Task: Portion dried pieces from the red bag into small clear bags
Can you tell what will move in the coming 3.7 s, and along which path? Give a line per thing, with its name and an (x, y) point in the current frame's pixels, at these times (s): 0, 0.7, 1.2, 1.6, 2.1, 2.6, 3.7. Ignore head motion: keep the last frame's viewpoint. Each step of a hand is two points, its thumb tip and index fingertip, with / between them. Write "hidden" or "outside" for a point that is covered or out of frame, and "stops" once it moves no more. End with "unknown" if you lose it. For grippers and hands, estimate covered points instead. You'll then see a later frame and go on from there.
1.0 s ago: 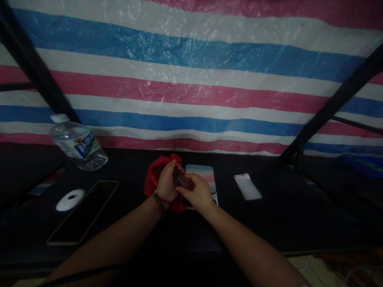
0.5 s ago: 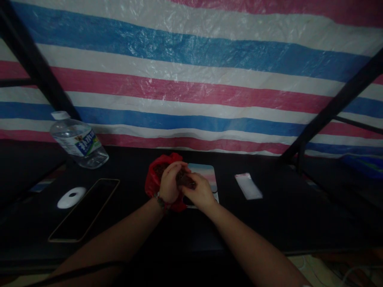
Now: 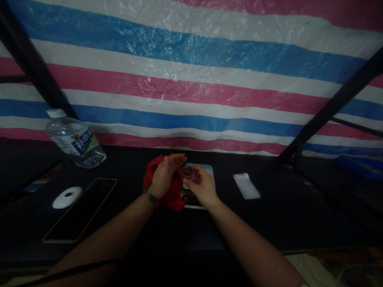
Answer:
small clear bag of dried pieces: (191, 174) (196, 171) (199, 168) (202, 165) (209, 162) (206, 163) (190, 179)
left hand: (169, 155)/(183, 157) (175, 181)/(175, 174) (169, 172)/(174, 172) (167, 175)/(173, 174) (164, 178)/(168, 177) (166, 169)/(169, 170) (180, 174)/(188, 174)
right hand: (185, 179)/(188, 168) (191, 174)/(193, 166) (195, 171)/(198, 164) (198, 169)/(200, 162) (204, 164)/(207, 158) (201, 166)/(204, 159) (184, 183)/(184, 174)

